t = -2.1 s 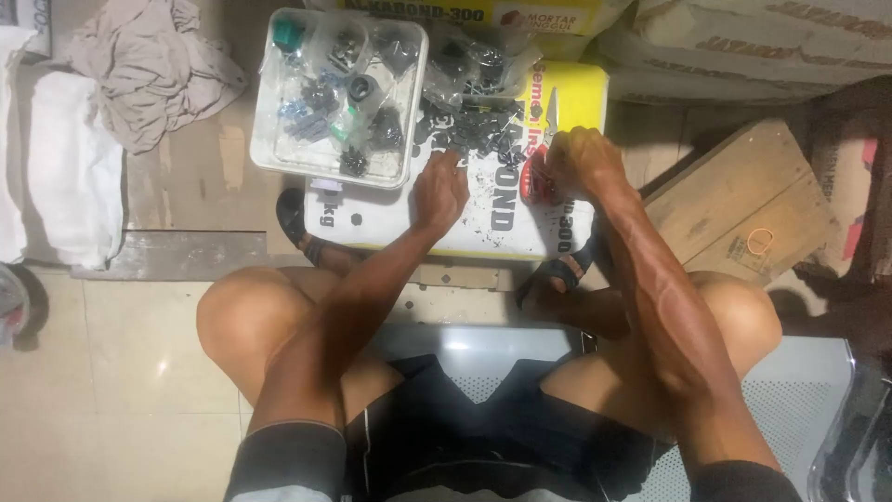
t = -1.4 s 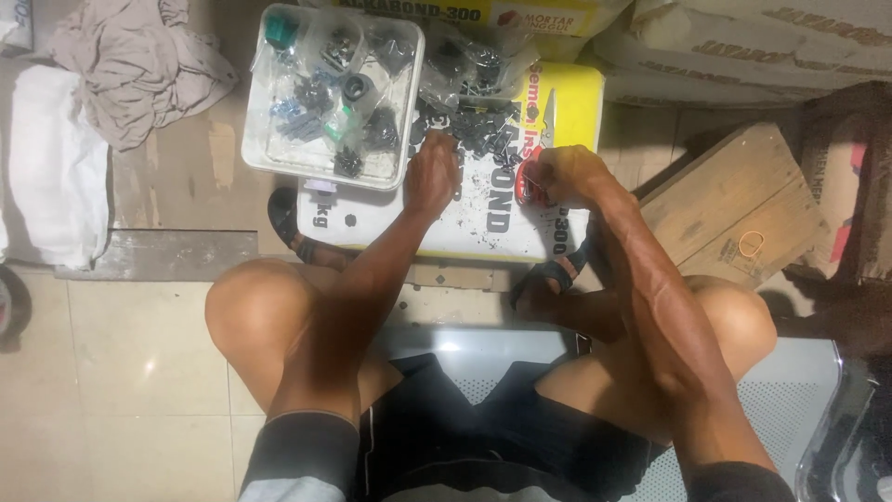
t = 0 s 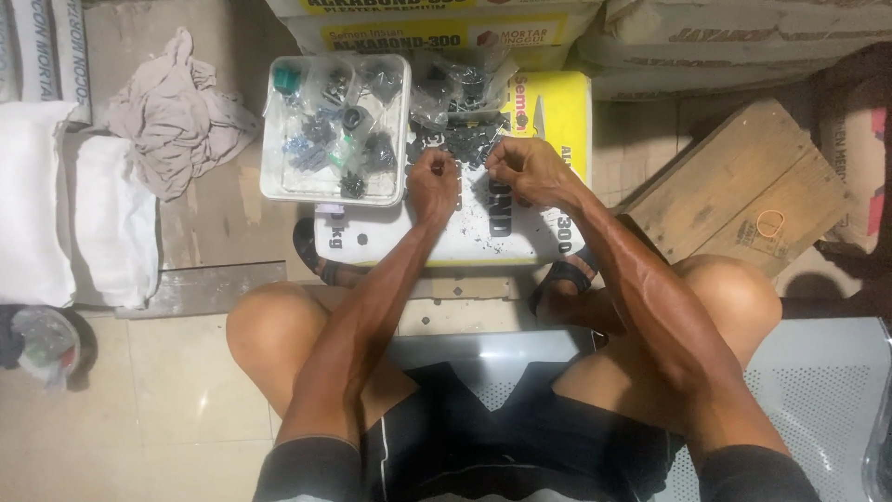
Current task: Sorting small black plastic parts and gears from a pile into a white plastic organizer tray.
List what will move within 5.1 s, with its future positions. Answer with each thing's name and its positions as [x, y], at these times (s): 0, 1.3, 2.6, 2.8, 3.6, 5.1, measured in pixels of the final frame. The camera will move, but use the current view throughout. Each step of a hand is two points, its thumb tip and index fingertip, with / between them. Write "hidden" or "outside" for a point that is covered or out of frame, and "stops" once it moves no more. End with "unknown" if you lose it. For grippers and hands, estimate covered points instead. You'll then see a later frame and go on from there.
left hand: [447, 161]/[449, 159] [454, 165]/[460, 157] [463, 165]/[465, 163] [474, 162]/[479, 156] [476, 166]/[479, 159] [449, 188]/[448, 187]
right hand: [491, 171]/[483, 168] [510, 156]/[505, 153] [521, 176]/[536, 177] [509, 159]/[504, 152] [500, 171]/[497, 170] [519, 160]/[515, 155]

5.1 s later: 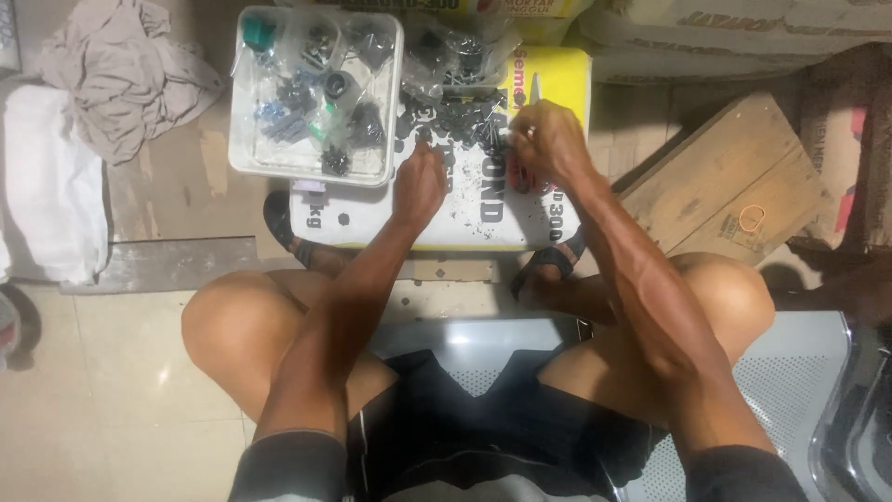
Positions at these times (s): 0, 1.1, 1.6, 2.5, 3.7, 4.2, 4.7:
left hand: [440, 170]/[439, 168] [457, 133]/[463, 131] [444, 123]/[452, 124] [459, 104]/[456, 108] [432, 178]/[426, 163] [440, 144]/[439, 126] [438, 135]/[442, 135]
right hand: [516, 143]/[512, 137] [495, 153]/[487, 139] [492, 146]/[480, 139] [481, 121]/[476, 123] [548, 183]/[542, 177] [547, 178]/[537, 174] [512, 157]/[500, 160]

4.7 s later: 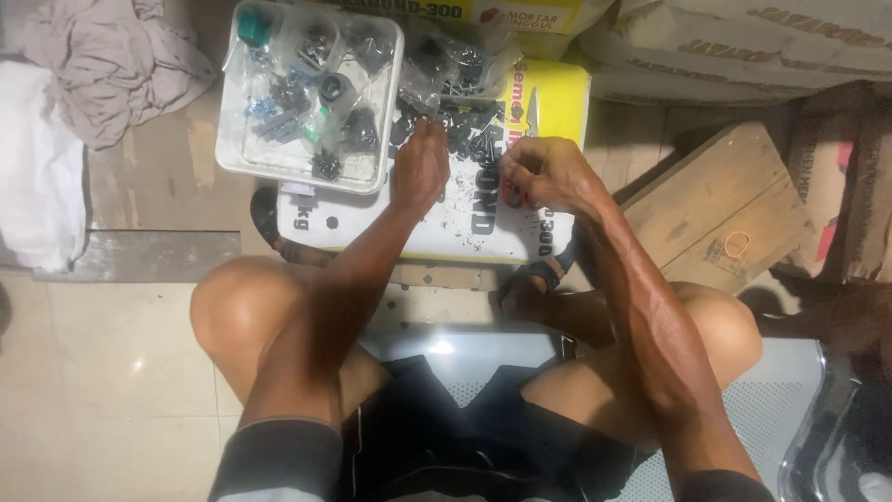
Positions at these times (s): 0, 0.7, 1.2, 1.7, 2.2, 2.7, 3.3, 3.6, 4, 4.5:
left hand: [435, 144]/[439, 145] [448, 140]/[456, 138] [461, 154]/[467, 157] [457, 155]/[471, 145] [433, 190]/[431, 185] [422, 185]/[420, 176] [427, 152]/[430, 147] [446, 154]/[452, 156] [453, 149]/[458, 142] [456, 150]/[465, 145]
right hand: [508, 173]/[496, 175] [483, 171]/[469, 156] [480, 167]/[468, 156] [482, 143]/[478, 135] [533, 164]/[523, 165] [543, 207]/[531, 203] [535, 173]/[525, 173] [511, 159]/[498, 153] [489, 168]/[475, 154] [482, 167]/[474, 160]

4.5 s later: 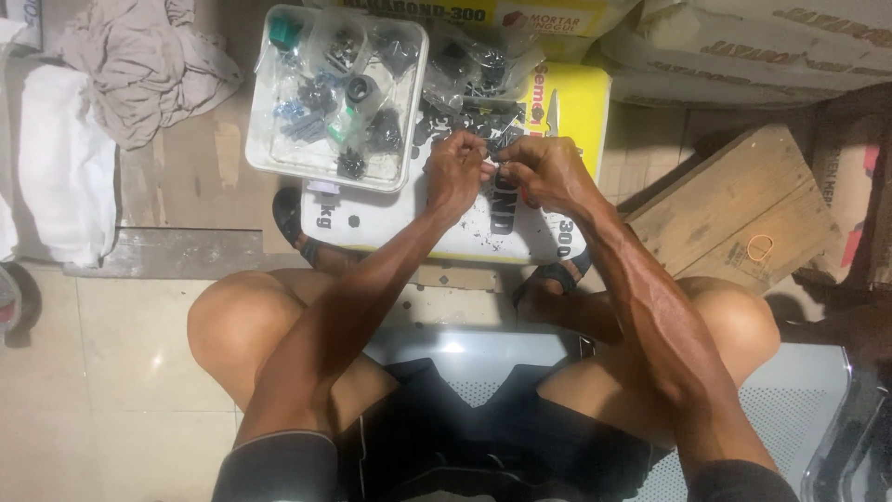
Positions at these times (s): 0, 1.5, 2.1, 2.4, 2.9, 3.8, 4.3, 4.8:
left hand: [478, 150]/[487, 146] [449, 164]/[455, 167] [454, 141]/[459, 131] [450, 148]/[455, 144] [464, 147]/[470, 134] [475, 133]/[481, 126] [482, 156]/[486, 142] [478, 190]/[477, 179]
right hand: [505, 167]/[497, 160] [535, 198]/[533, 191] [529, 179]/[530, 187] [528, 176]/[530, 181] [511, 165]/[511, 133] [501, 157]/[486, 140] [503, 148]/[504, 146] [562, 194]/[560, 196]

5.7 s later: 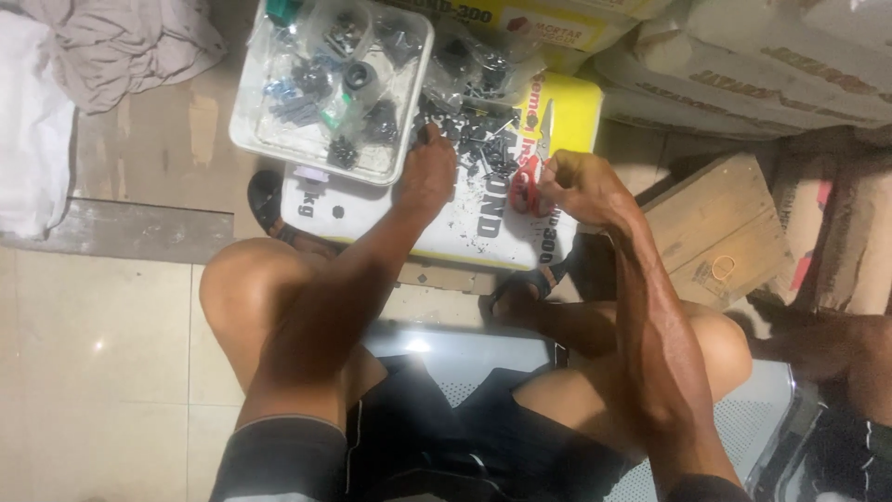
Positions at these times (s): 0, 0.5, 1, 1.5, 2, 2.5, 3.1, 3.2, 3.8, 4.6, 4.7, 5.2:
left hand: [440, 176]/[434, 161] [438, 166]/[436, 162] [443, 169]/[440, 163] [473, 156]/[477, 146] [484, 145]/[480, 136] [498, 154]/[506, 148] [479, 175]/[479, 158] [483, 172]/[483, 159] [478, 168]/[479, 160] [471, 197]/[471, 196] [470, 193]/[470, 191] [505, 162]/[513, 161]
right hand: [542, 184]/[545, 190] [540, 177]/[527, 169] [488, 219]/[479, 213] [523, 158]/[524, 143] [509, 163]/[505, 149] [506, 156]/[510, 133] [529, 157]/[530, 147] [549, 183]/[545, 179] [555, 208]/[549, 196] [514, 155]/[506, 148] [499, 166]/[498, 155] [540, 145]/[533, 127]

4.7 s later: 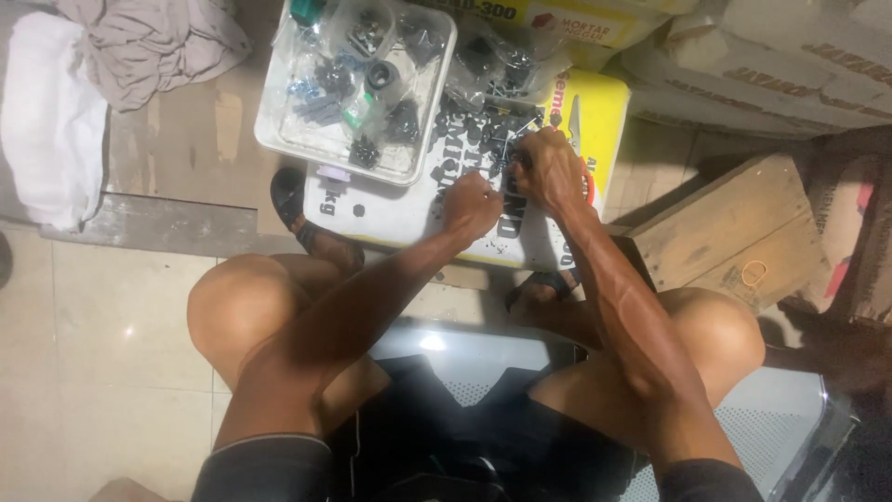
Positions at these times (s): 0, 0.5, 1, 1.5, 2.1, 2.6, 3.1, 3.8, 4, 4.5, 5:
left hand: [489, 192]/[490, 190] [527, 162]/[535, 162] [525, 158]/[523, 168] [530, 156]/[523, 161] [480, 152]/[481, 153] [484, 157]/[484, 158] [502, 161]/[503, 154] [521, 170]/[518, 181] [515, 163]/[515, 170] [519, 166]/[517, 170] [490, 155]/[490, 161]
right hand: [519, 165]/[519, 153] [564, 146]/[557, 127] [557, 161]/[548, 155] [536, 163]/[540, 163] [559, 190]/[564, 197] [553, 174]/[559, 170] [541, 178]/[536, 167] [532, 174]/[531, 166] [535, 165]/[533, 160] [530, 180]/[535, 177] [554, 204]/[553, 196]

